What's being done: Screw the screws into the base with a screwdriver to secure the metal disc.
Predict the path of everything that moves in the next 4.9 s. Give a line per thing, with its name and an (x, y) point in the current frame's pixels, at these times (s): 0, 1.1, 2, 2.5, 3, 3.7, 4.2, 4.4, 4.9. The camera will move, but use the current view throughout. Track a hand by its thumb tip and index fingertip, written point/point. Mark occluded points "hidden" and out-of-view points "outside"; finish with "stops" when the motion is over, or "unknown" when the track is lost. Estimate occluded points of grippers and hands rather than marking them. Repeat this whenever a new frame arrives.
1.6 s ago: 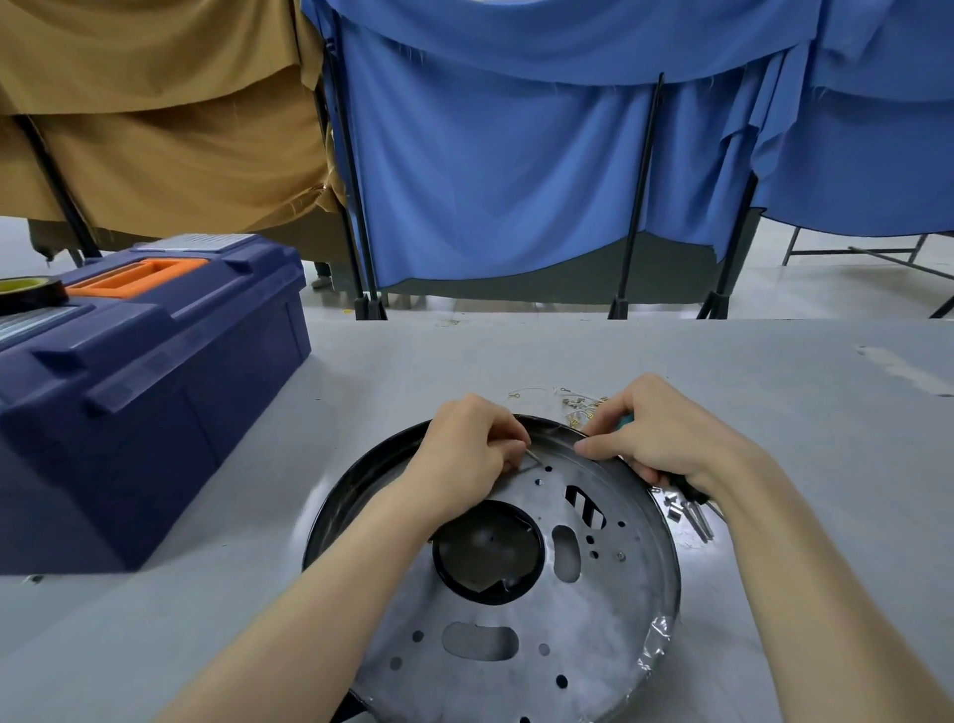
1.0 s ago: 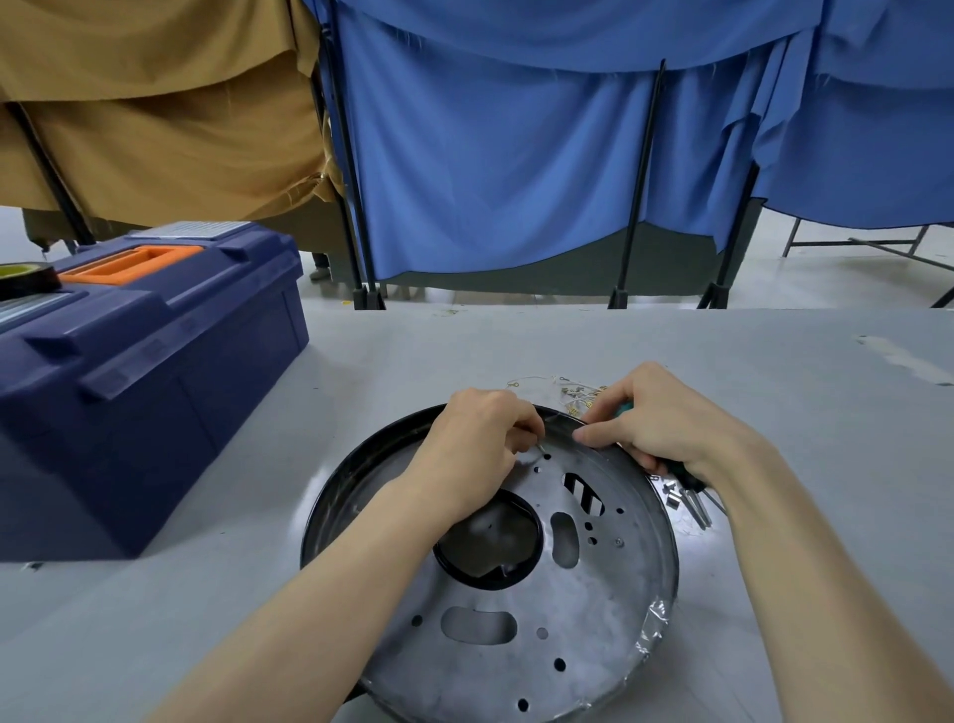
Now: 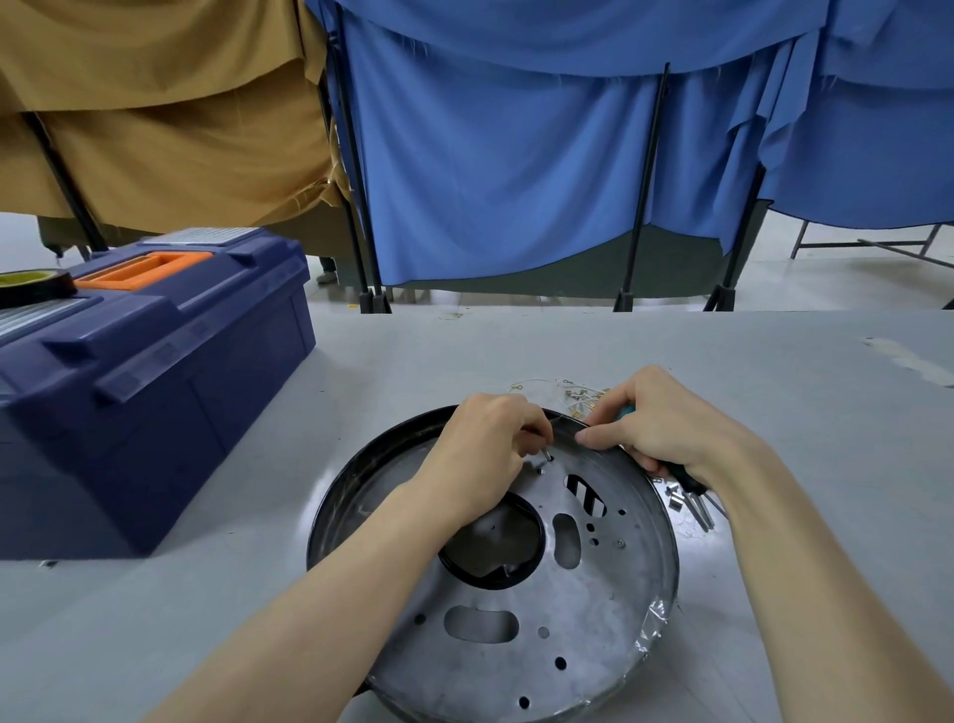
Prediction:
round black base with perforated metal disc: (493, 564) (492, 562) (494, 563) (493, 559) (493, 541) (451, 463) (436, 455) stops
green-handled screwdriver: (687, 480) (687, 480) (689, 481) (700, 489) (684, 482) (683, 501) (729, 495) (751, 478) (876, 578)
left hand: (507, 436)/(546, 436) (534, 443)/(551, 448) (539, 448)/(554, 455) (527, 455)/(552, 450) (574, 442)/(538, 476) (528, 559)/(544, 463) (554, 509)/(537, 476) (550, 505)/(525, 478) (560, 495)/(530, 479)
right hand: (577, 439)/(588, 437) (576, 442)/(587, 440) (575, 439)/(586, 439) (562, 437)/(590, 459) (575, 423)/(598, 429) (578, 447)/(606, 437) (589, 431)/(617, 470) (678, 488)/(681, 474) (672, 513)/(689, 470)

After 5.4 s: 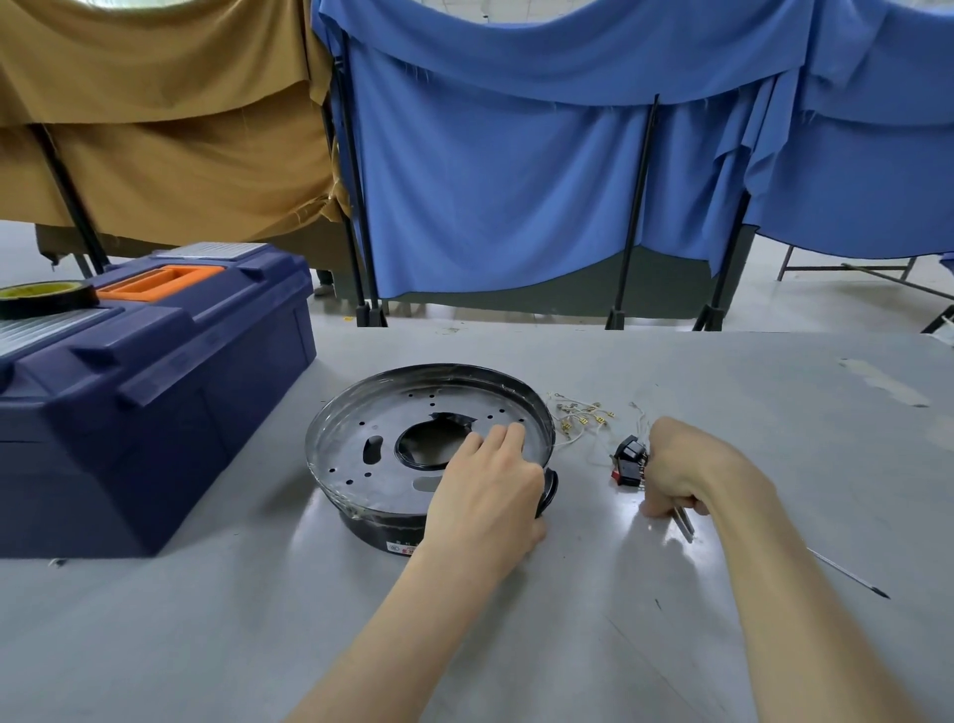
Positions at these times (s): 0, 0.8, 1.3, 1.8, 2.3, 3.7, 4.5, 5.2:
round black base with perforated metal disc: (431, 458) (432, 392) (416, 379) (447, 406) (440, 445) (451, 489) (447, 527) (447, 526)
green-handled screwdriver: (842, 571) (633, 488) (597, 467) (635, 456) (642, 497) (655, 491) stops
left hand: (541, 497)/(523, 492) (489, 357)/(440, 348) (457, 335)/(428, 342) (527, 391)/(481, 374) (540, 486)/(518, 457) (543, 505)/(531, 484) (546, 486)/(553, 476) (551, 495)/(553, 499)
right hand: (660, 503)/(670, 482) (546, 451)/(551, 447) (519, 403)/(526, 406) (565, 378)/(573, 380) (571, 441)/(574, 439) (564, 426)/(564, 434) (562, 440)/(566, 447) (563, 442)/(566, 447)

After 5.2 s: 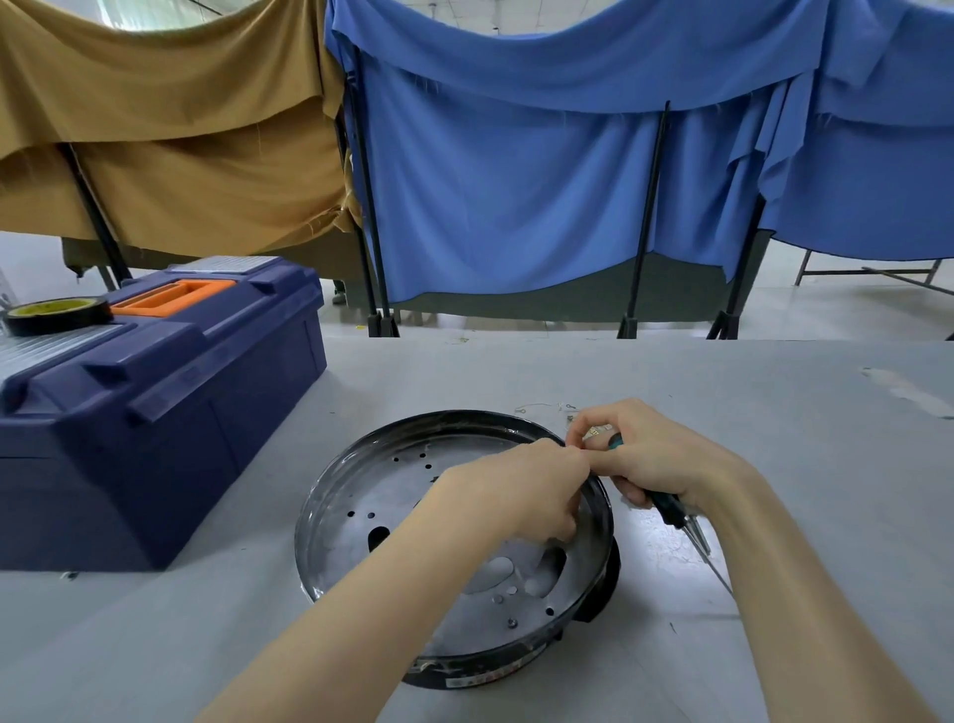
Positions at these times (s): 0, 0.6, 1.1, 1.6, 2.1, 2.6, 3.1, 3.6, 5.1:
round black base with perforated metal disc: (455, 543) (456, 543) (456, 544) (456, 545) (457, 544) (455, 545) (460, 547) (472, 565) (460, 576)
green-handled screwdriver: (672, 511) (673, 514) (671, 514) (671, 513) (674, 515) (673, 514) (677, 513) (710, 512) (707, 516)
left hand: (560, 512)/(562, 516) (572, 504)/(589, 495) (536, 472)/(567, 472) (564, 514)/(564, 513) (561, 516)/(555, 505) (577, 515)/(572, 501) (491, 470)/(503, 474) (480, 468)/(492, 469) (540, 476)/(561, 476)
right hand: (573, 457)/(576, 462) (591, 453)/(572, 459) (570, 455)/(572, 460) (567, 456)/(572, 460) (581, 461)/(574, 461) (594, 486)/(569, 467) (572, 461)/(578, 467) (594, 489)/(598, 489) (590, 492)/(594, 494)

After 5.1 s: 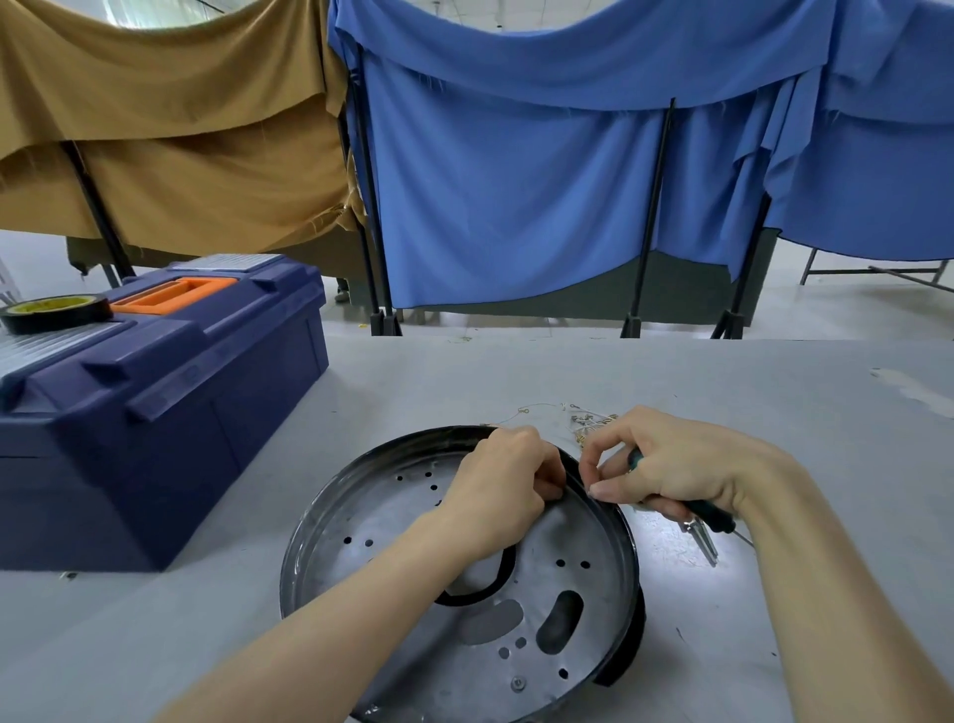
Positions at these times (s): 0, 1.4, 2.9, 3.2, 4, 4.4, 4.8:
round black base with perforated metal disc: (462, 578) (462, 573) (427, 461) (427, 464) (463, 396) (453, 397) (453, 396)
green-handled screwdriver: (715, 519) (705, 523) (704, 515) (700, 519) (647, 493) (589, 466) (581, 469)
left hand: (544, 477)/(566, 477) (547, 488)/(552, 483) (523, 563)/(508, 483) (516, 504)/(505, 480) (480, 360)/(486, 360) (458, 352)/(468, 358) (458, 348)/(465, 359)
right hand: (595, 493)/(599, 495) (591, 492)/(594, 494) (593, 469)/(599, 472) (592, 473)/(595, 474) (551, 425)/(551, 429) (519, 381)/(515, 376) (509, 383)/(509, 385)

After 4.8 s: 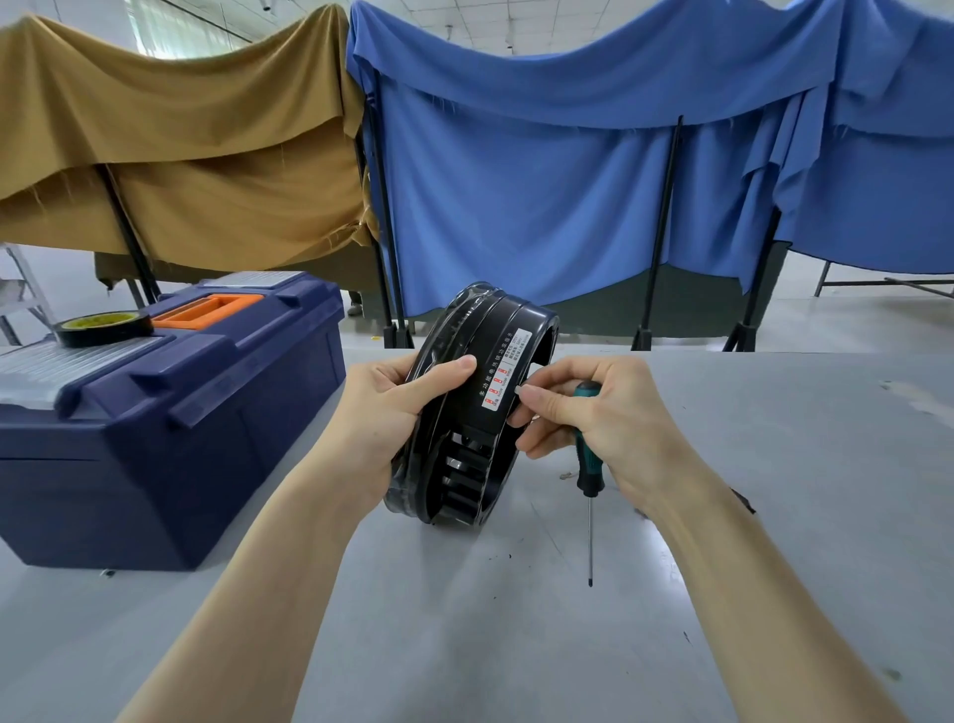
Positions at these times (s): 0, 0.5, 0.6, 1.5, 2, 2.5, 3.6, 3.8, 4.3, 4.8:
round black base with perforated metal disc: (470, 405) (468, 403) (467, 402) (477, 403) (481, 394) (428, 400) (458, 486) (462, 492) (466, 503) (467, 516)
green-handled screwdriver: (590, 476) (580, 475) (578, 475) (574, 495) (522, 485) (545, 505) (597, 618) (597, 614) (640, 603) (675, 493)
left hand: (475, 361)/(481, 371) (475, 358)/(484, 368) (474, 355)/(483, 366) (488, 358)/(496, 368) (495, 351)/(503, 363) (484, 368)/(475, 392) (527, 553)/(524, 521) (508, 554)/(547, 503) (512, 569)/(562, 508) (555, 595)/(564, 540)
right hand: (522, 394)/(522, 396) (520, 382)/(521, 390) (520, 382)/(521, 387) (520, 390)/(523, 407) (520, 386)/(517, 382) (510, 419)/(501, 412) (547, 549)/(573, 538) (552, 547)/(572, 537) (588, 516)/(621, 521) (698, 425)/(698, 431)

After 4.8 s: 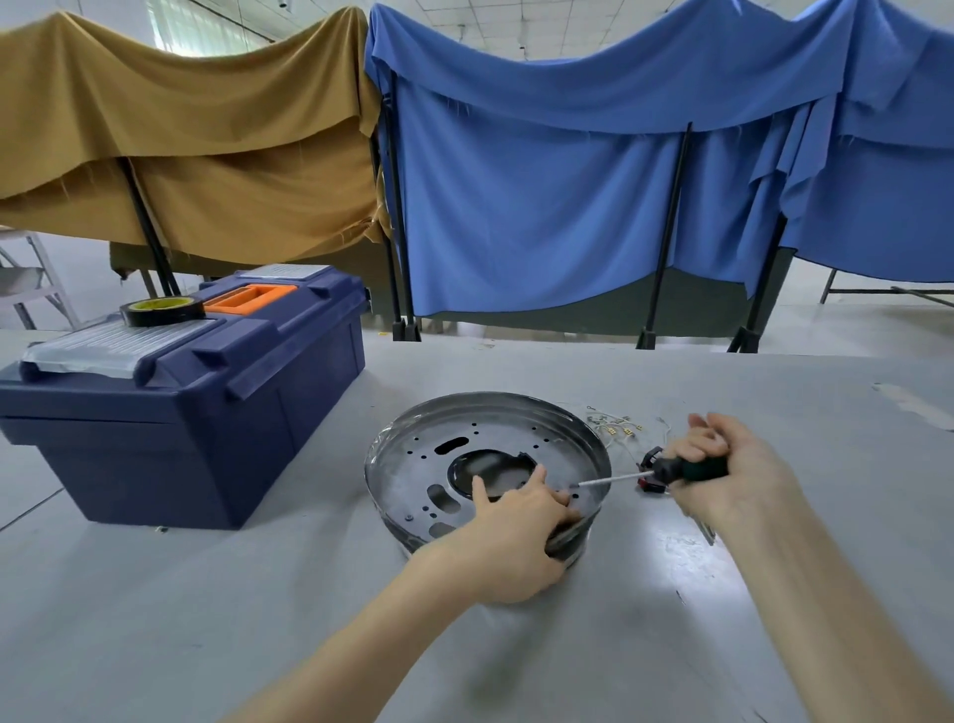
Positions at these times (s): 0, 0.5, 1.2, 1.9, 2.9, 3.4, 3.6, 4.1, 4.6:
round black base with perforated metal disc: (487, 483) (496, 509) (471, 559) (488, 568) stops
green-handled screwdriver: (671, 471) (686, 441) (659, 443) (645, 442) (616, 436) (591, 421) (597, 427) (619, 436) (596, 428)
left hand: (562, 556)/(570, 511) (577, 573)/(599, 499) (603, 576)/(552, 511) (620, 566)/(536, 519) (615, 532)/(547, 507) (611, 428)/(612, 435) (609, 429)/(619, 426) (600, 444)/(624, 448) (597, 439)/(620, 438)
right hand: (693, 412)/(693, 416) (742, 368)/(738, 389) (690, 339)/(702, 377) (664, 340)/(684, 379) (617, 348)/(593, 384) (541, 374)/(563, 384) (588, 380)/(566, 354) (584, 402)/(571, 374) (593, 394)/(571, 358)

